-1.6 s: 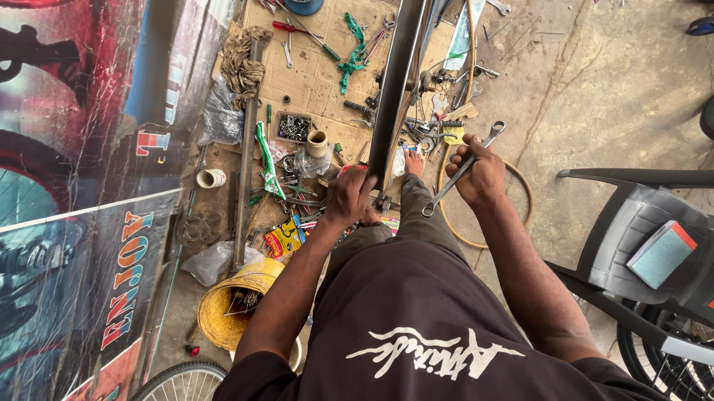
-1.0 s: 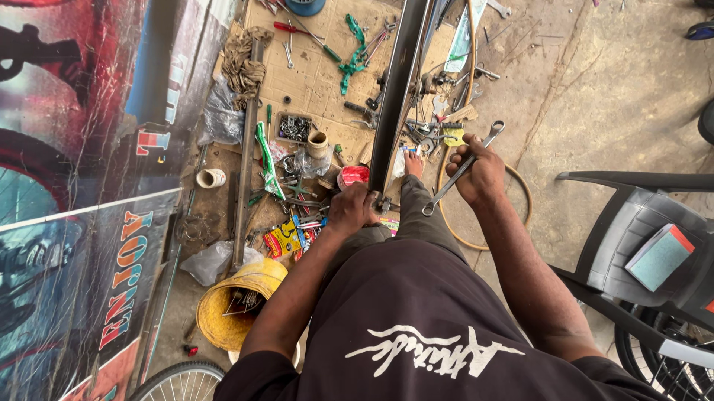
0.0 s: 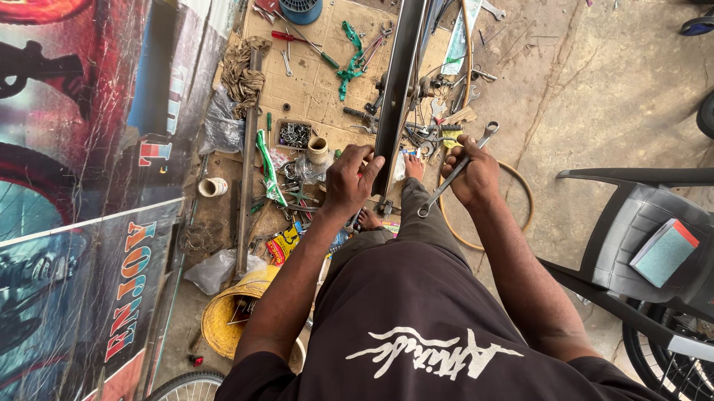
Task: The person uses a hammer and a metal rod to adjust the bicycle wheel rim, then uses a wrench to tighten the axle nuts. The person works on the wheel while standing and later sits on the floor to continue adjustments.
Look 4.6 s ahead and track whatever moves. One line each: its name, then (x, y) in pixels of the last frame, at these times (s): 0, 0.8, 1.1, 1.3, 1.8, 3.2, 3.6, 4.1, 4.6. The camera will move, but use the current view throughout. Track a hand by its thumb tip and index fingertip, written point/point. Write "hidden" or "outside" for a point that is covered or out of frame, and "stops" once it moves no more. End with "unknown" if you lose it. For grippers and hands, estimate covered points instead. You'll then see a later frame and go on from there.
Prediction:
left hand: (380, 159)/(374, 152) (370, 153)/(386, 165) (348, 133)/(367, 139) (370, 133)/(372, 129) (383, 136)/(379, 135) (382, 140)/(378, 140) (379, 171)/(374, 174) (380, 197)/(373, 194) (384, 133)/(379, 123)

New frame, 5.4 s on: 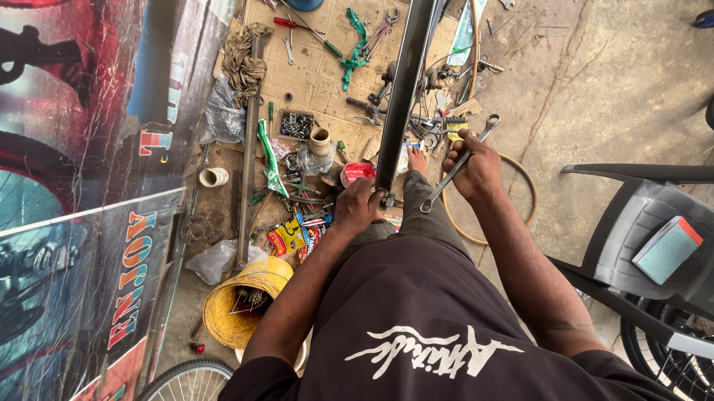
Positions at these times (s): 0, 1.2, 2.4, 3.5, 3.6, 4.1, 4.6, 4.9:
spoked bicycle wheel rim: (405, 78) (408, 80) (405, 79) (388, 88) (390, 87) (400, 78) (408, 78) (414, 69)
steel ring wrench: (460, 164) (463, 166) (461, 167) (438, 144) (437, 148) (435, 139) stops
left hand: (383, 189)/(375, 182) (383, 150)/(376, 157) (382, 150)/(378, 152) (379, 176)/(383, 176) (379, 173)/(381, 167) (359, 133)/(377, 161) (367, 128)/(380, 157) (370, 138)/(375, 170)
right hand: (472, 133)/(461, 133) (476, 136)/(464, 136) (473, 136)/(461, 134) (432, 116)/(430, 114) (432, 119)/(429, 115) (427, 105)/(428, 99) (416, 150)/(414, 119) (419, 139)/(413, 128)

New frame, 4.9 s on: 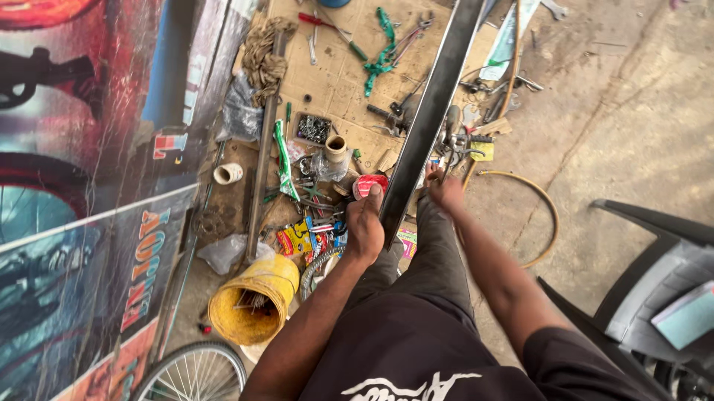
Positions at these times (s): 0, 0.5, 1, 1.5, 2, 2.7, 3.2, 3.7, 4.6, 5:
spoked bicycle wheel rim: (431, 116) (429, 116) (424, 123) (426, 122) (422, 121) (434, 115) (400, 184) (361, 251) (351, 300) (371, 279)
steel ring wrench: (448, 169) (464, 140) (487, 98) (471, 171) hidden hidden hidden hidden (425, 286) (438, 218)
left hand: (374, 186)/(378, 216) (370, 190)/(374, 221) (371, 183)/(388, 204) (379, 167)/(378, 200) (378, 160)/(383, 193) (390, 153)/(413, 172) (350, 208)/(369, 238) (335, 266)/(355, 258) (328, 307)/(330, 296) (365, 289)/(371, 281)
right hand: (434, 170)/(429, 156) (474, 214)/(457, 199) (478, 92)/(470, 99) (459, 173)/(464, 172) (452, 109)/(446, 121) (451, 128)/(449, 120) (443, 169)/(440, 165) (416, 233)/(411, 228) (404, 280)/(399, 277) (428, 225)/(430, 222)

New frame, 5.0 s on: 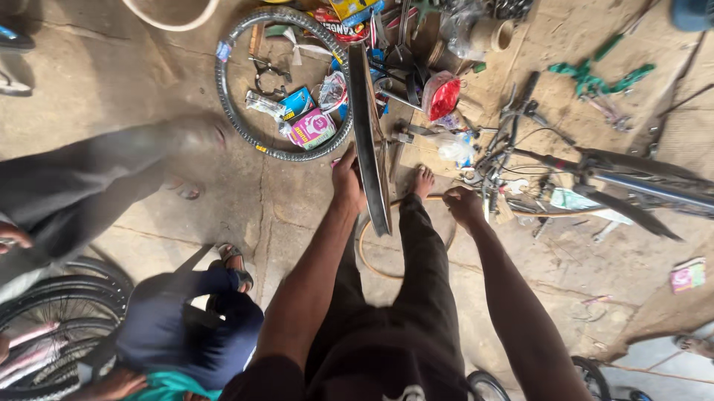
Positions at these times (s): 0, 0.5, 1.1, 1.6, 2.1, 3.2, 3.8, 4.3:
spoked bicycle wheel rim: (370, 140) (355, 156) (357, 146) (302, 163) (223, 175) (149, 164) (94, 171) outside
steel ring wrench: (446, 197) (419, 129) (419, 129) (419, 129) (419, 129) (419, 129) hidden hidden
wooden-handled hammer: (398, 150) (398, 150) (432, 177) (463, 249) (436, 214) (435, 168) (393, 142) (288, 119)
left hand: (354, 135)/(367, 141) (330, 198)/(343, 196) (343, 170)/(351, 163) (286, 172)/(304, 172) (200, 157)/(220, 160) (91, 152)/(111, 148) (25, 172)/(37, 162) outside
right hand: (436, 188)/(436, 188) (394, 166)/(405, 164) (418, 187)/(425, 157) (458, 255)/(468, 252) (437, 216)/(442, 210) (450, 177)/(468, 184) (395, 135)/(428, 146) (289, 111)/(331, 117)

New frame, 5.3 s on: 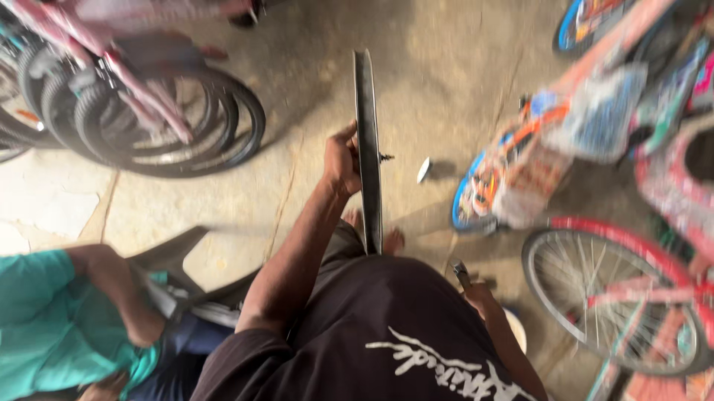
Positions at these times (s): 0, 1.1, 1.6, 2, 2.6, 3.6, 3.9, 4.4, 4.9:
spoked bicycle wheel rim: (369, 156) outside outside outside outside outside outside outside outside
wooden-handled hammer: (466, 283) hidden outside outside outside outside outside outside outside
left hand: (354, 121)/(359, 143) outside outside outside outside outside outside outside outside
right hand: (451, 289)/(453, 292) (504, 58)/(516, 60) outside outside outside outside outside outside outside

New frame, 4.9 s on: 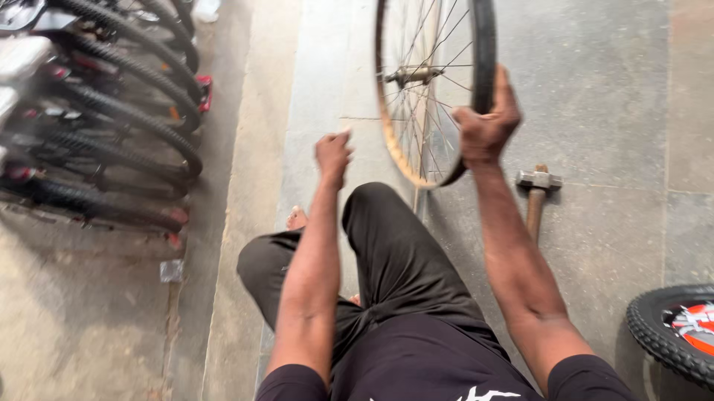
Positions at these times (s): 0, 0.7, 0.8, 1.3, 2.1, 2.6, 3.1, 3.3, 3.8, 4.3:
spoked bicycle wheel rim: (430, 76) (379, 126) (378, 128) (392, 127) (393, 131) (393, 136) (393, 134) (394, 134) (397, 130) (401, 125)
wooden-handled hammer: (537, 203) (537, 203) (537, 203) (541, 209) (518, 121) (548, 129) (515, 114) (519, 106) (517, 114) (524, 124)
left hand: (350, 123)/(350, 137) (290, 153)/(305, 169) (289, 155)/(301, 170) (303, 141)/(308, 162) (303, 143)/(309, 167) (303, 144)/(309, 172) (301, 143)/(307, 162) (301, 145)/(308, 168) (303, 141)/(310, 164) (305, 133)/(312, 153)
right hand: (459, 108)/(491, 62) (477, 143)/(489, 123) (473, 151)/(481, 139) (528, 242)/(552, 237) (522, 150)/(534, 134) (545, 154)/(559, 135) (517, 138)/(536, 115) (519, 141)/(532, 119) (522, 135)/(539, 113) (528, 137)/(539, 121)

